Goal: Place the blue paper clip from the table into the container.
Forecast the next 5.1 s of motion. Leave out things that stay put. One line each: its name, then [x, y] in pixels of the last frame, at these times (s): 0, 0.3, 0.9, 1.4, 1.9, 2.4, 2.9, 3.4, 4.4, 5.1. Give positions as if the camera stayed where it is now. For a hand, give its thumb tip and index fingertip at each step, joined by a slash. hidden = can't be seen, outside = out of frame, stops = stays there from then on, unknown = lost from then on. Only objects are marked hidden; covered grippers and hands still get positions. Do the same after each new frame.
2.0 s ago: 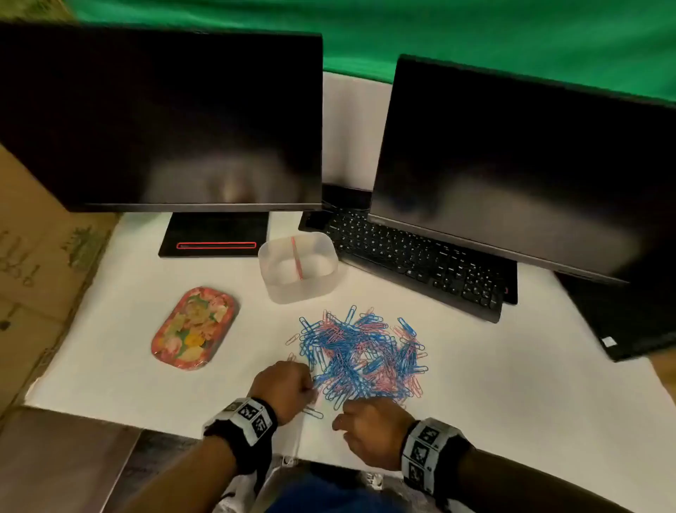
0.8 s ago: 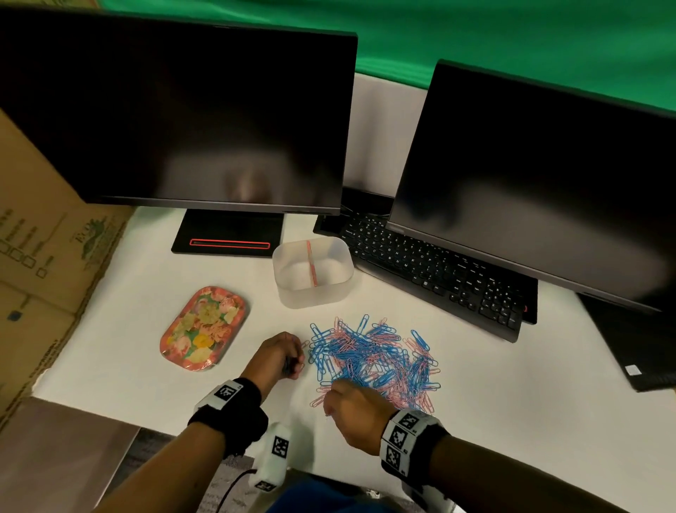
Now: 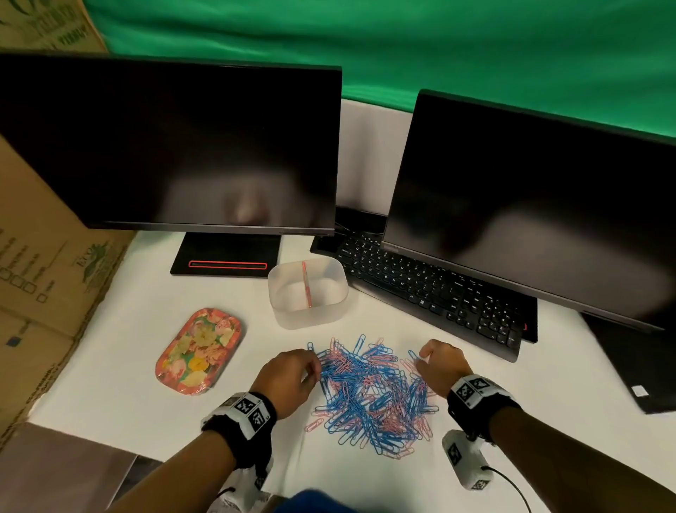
small bunch of blue paper clips: hidden hidden [290, 353] [291, 291] [288, 300] [288, 300] hidden hidden hidden hidden
small bunch of blue paper clips: hidden hidden [408, 360] [350, 318] [336, 300] [298, 287] hidden hidden hidden hidden
left hand: [315, 373]/[320, 376] [315, 365]/[328, 357] [301, 334]/[304, 338] [285, 276]/[293, 284] [291, 269]/[291, 275] [256, 302]/[266, 299] [307, 371]/[315, 371] [341, 406]/[350, 400] [322, 380]/[325, 374] [318, 395]/[317, 400]
right hand: [420, 357]/[422, 358] [430, 358]/[419, 359] [393, 351]/[388, 350] [337, 306]/[334, 306] [324, 293]/[321, 293] [288, 279]/[291, 272] [375, 360]/[365, 365] [381, 458]/[377, 441] [384, 424]/[375, 417] [396, 399]/[380, 393]

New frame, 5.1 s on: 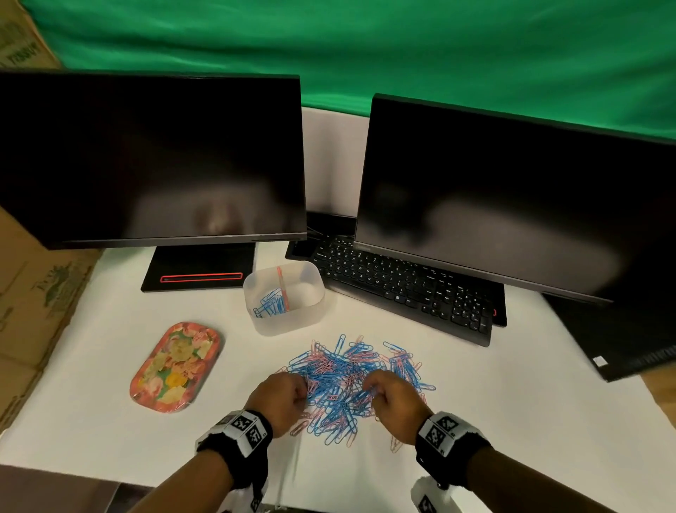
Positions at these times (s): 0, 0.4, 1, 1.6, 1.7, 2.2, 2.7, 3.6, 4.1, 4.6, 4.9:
left hand: [302, 398]/[301, 403] [300, 384]/[306, 383] [260, 305]/[269, 299] [245, 292]/[249, 282] [237, 296]/[244, 285] [281, 360]/[289, 359] [322, 407]/[323, 403] [306, 405]/[304, 407] [298, 385]/[301, 382] [305, 386]/[309, 381] [301, 388]/[305, 390]
right hand: [379, 393]/[363, 389] [366, 378]/[366, 384] [337, 339]/[324, 337] [286, 295]/[277, 287] [280, 290]/[271, 283] [346, 328]/[331, 324] [352, 421]/[340, 409] [329, 402]/[331, 386] [346, 390]/[342, 396] [352, 388]/[342, 381] [359, 384]/[348, 378]

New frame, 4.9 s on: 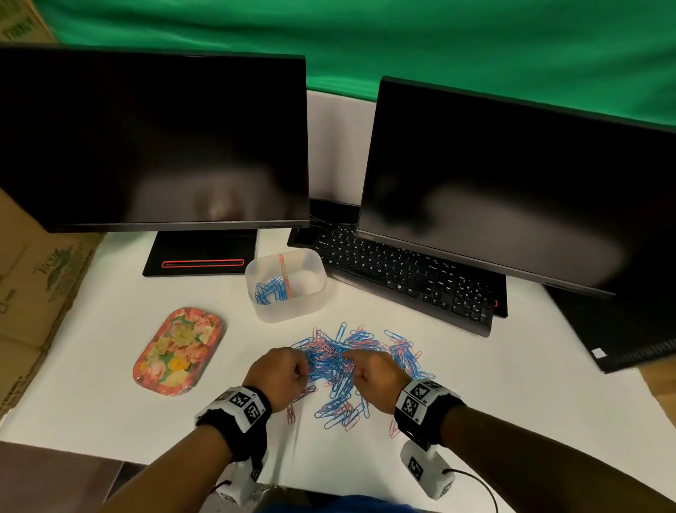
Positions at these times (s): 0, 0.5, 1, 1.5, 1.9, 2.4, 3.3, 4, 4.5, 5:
small bunch of blue paper clips: hidden hidden [277, 309] [265, 285] hidden hidden hidden hidden hidden hidden
blue paper clip: hidden hidden [324, 331] [305, 313] hidden hidden hidden hidden hidden hidden
left hand: [302, 374]/[306, 376] [305, 350]/[303, 352] [274, 306]/[274, 304] [256, 283]/[258, 273] [235, 319]/[247, 309] [292, 363]/[295, 365] [286, 387]/[287, 393] [279, 375]/[283, 368] [293, 380]/[293, 379] [290, 376]/[302, 367]
right hand: [360, 371]/[349, 365] [354, 366]/[354, 370] [336, 334]/[338, 337] [317, 319]/[315, 322] [280, 280]/[281, 282] [343, 346]/[337, 350] [349, 387]/[346, 389] [366, 373]/[358, 367] [359, 373]/[352, 371] [345, 373]/[342, 376]

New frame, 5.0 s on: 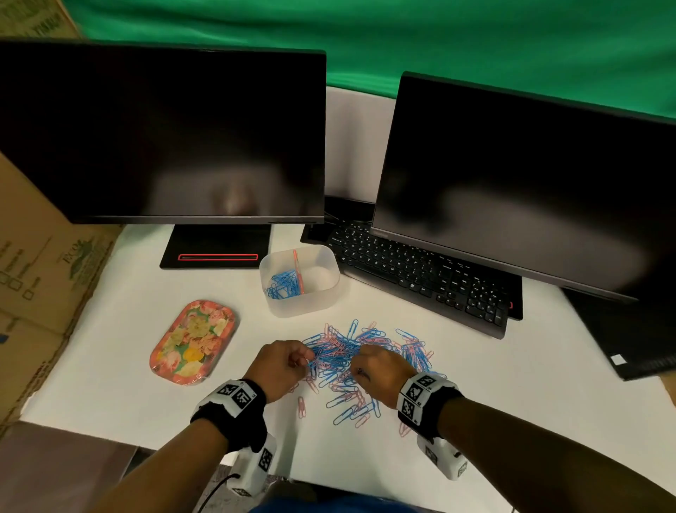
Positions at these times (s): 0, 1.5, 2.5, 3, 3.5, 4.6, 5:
left hand: [302, 370]/[313, 362] [317, 376]/[321, 382] [277, 266]/[283, 264] [327, 379]/[333, 377] [334, 392]/[333, 394] [335, 380]/[336, 384] [321, 374]/[332, 369]
right hand: [357, 370]/[353, 372] [370, 347]/[368, 350] [297, 272]/[288, 265] [373, 416]/[367, 423] [384, 456]/[378, 447] [380, 402]/[379, 406] [394, 381]/[378, 378]

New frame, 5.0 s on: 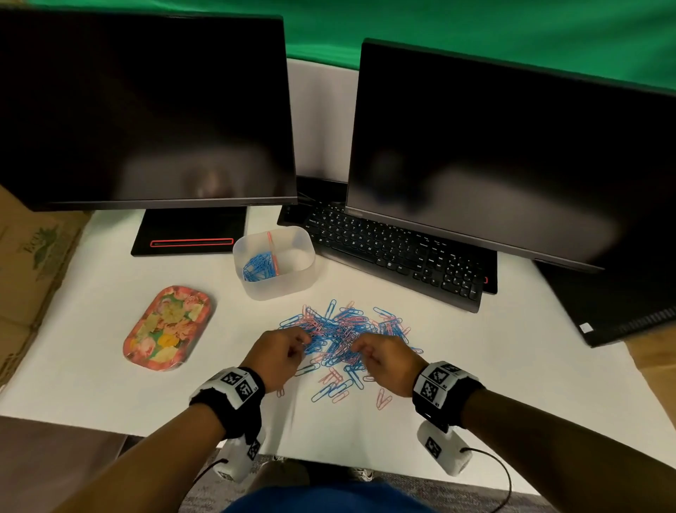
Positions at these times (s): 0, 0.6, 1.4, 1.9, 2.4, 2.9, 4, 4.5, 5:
small bunch of blue paper clips: hidden hidden [296, 340] [258, 262] hidden hidden hidden hidden hidden
left hand: [298, 354]/[309, 348] [302, 346]/[296, 350] [305, 349]/[306, 349] [258, 272]/[260, 266] [243, 249]/[248, 243] [297, 333]/[303, 334] [315, 379]/[314, 381] [298, 359]/[312, 355] [299, 323]/[305, 310]
right hand: [370, 357]/[354, 354] [360, 378]/[355, 374] [344, 344]/[346, 355] [293, 274]/[285, 273] [257, 245]/[255, 240] [330, 297]/[317, 300] [354, 381]/[340, 380] [351, 372]/[346, 374] [384, 310]/[374, 301]

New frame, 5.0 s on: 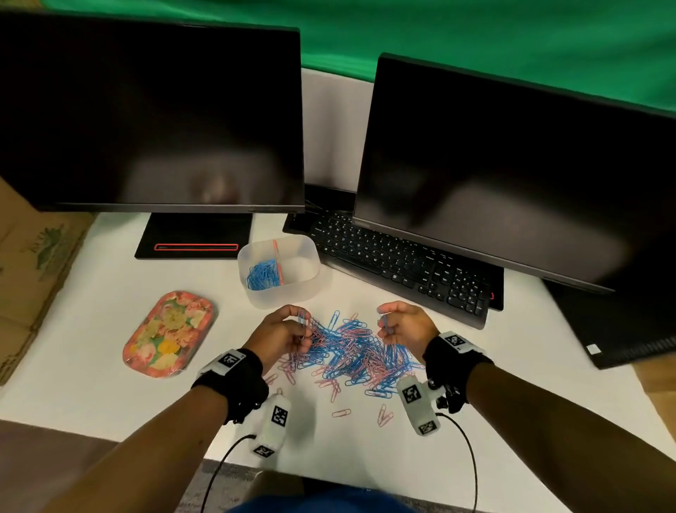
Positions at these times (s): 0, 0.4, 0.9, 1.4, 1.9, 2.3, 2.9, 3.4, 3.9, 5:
small bunch of blue paper clips: [386, 323] hidden hidden hidden [274, 266] hidden hidden hidden hidden hidden
left hand: [302, 334]/[308, 321] [332, 315]/[332, 314] [330, 323]/[328, 317] [310, 307]/[320, 302] [257, 254]/[267, 257] [259, 246]/[264, 248] [302, 357]/[314, 338] [302, 347]/[302, 345] [300, 347]/[300, 342] [285, 317]/[289, 316]
right hand: [388, 324]/[379, 315] [400, 312]/[391, 309] [397, 321]/[381, 319] [364, 307]/[365, 316] [278, 263]/[276, 259] [287, 264]/[278, 258] [347, 383]/[324, 352] [352, 355]/[346, 342] [336, 352]/[336, 342] [351, 335]/[347, 338]

